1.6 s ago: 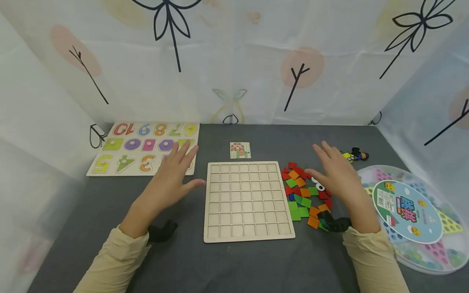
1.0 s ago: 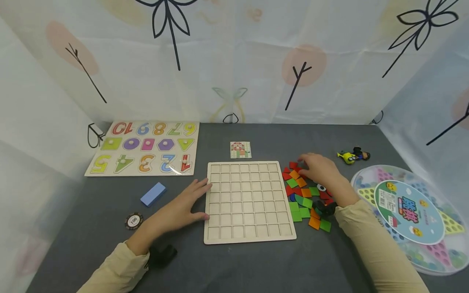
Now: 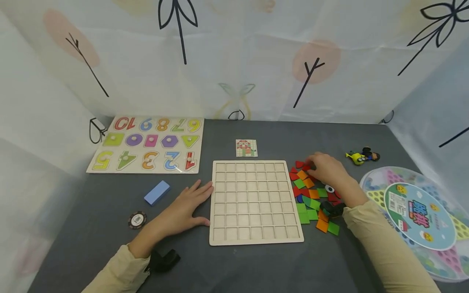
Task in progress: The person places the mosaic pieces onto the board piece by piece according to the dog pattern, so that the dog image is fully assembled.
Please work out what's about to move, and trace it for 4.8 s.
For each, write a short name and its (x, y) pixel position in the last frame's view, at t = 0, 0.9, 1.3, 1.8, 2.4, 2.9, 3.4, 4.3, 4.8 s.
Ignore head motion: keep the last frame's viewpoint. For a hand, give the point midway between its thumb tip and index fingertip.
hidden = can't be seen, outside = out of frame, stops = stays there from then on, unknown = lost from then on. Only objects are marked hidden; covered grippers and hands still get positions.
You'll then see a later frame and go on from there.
red quarter-circle tile: (311, 166) (238, 163) (230, 165) stops
right hand: (304, 169) (235, 166) (226, 167) (234, 165) (301, 162) (312, 172) (313, 174) (301, 174) (299, 177)

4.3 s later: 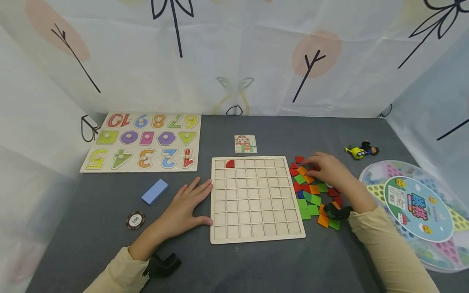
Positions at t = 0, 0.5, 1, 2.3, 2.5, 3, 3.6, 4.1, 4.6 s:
orange square tile: (302, 170) (302, 170) (278, 161) (241, 164) stops
red quarter-circle tile: (299, 160) (299, 160) (299, 160) (299, 160) (299, 160) (299, 157) (300, 156) (254, 162) (249, 163)
right hand: (301, 171) (300, 173) (275, 165) (281, 156) (296, 160) (291, 162) (292, 159) (248, 164) (243, 167)

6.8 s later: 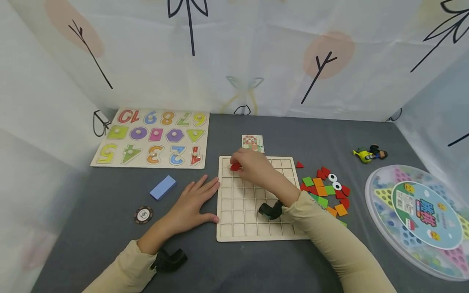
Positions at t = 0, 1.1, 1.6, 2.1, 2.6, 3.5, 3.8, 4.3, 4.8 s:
red quarter-circle tile: (235, 167) (227, 172) stops
green square tile: (308, 181) (308, 181) (308, 181) (301, 174) (239, 175) (227, 181) stops
right hand: (233, 168) (257, 169) (303, 180) (295, 177) (236, 178) (241, 179) (287, 180) (299, 192) (296, 186)

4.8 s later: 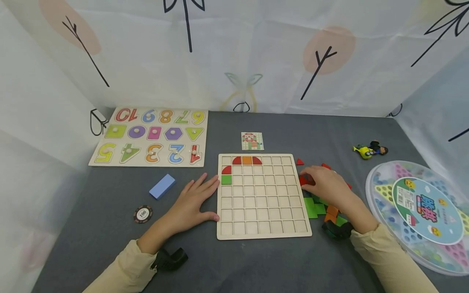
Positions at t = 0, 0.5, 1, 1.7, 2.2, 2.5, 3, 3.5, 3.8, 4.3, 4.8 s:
red quarter-circle tile: (304, 181) (304, 177) (308, 177) (241, 182) (226, 189) stops
round white eye tile: (333, 174) (333, 174) (333, 174) (333, 174) (333, 174) (333, 174) (333, 174) (333, 174) (333, 173) (331, 171) (272, 164)
right hand: (297, 183) (301, 179) (301, 181) (237, 186) (221, 191) (222, 192) (262, 175) (326, 173) (327, 176) (325, 172) (265, 168)

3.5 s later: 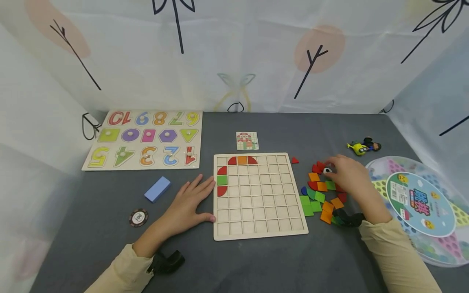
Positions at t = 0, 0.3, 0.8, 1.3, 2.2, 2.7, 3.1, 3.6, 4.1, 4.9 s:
round white eye tile: (328, 171) (327, 171) (325, 169) (267, 163) (231, 170) stops
small red triangle tile: (295, 160) (295, 160) (295, 160) (295, 160) (295, 160) (295, 160) (295, 160) (294, 161) (286, 158) (243, 170)
right hand: (320, 171) (322, 173) (320, 170) (260, 167) (226, 172) (297, 163) (317, 169) (291, 162) (281, 160) (239, 172)

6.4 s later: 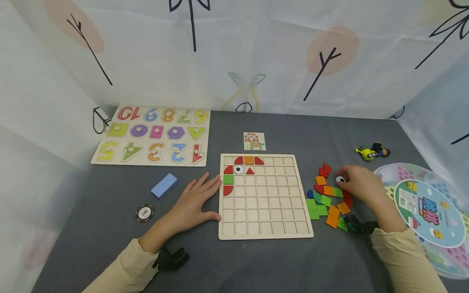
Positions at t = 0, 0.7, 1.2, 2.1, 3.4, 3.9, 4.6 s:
round white eye tile: (340, 179) (263, 168) (261, 169) (260, 170) (260, 170) hidden hidden
red quarter-circle tile: (324, 173) (324, 173) (324, 173) (324, 172) (284, 166) (242, 176) (239, 180)
right hand: (333, 180) (257, 171) (254, 173) (322, 172) (277, 170) (237, 179) (237, 181)

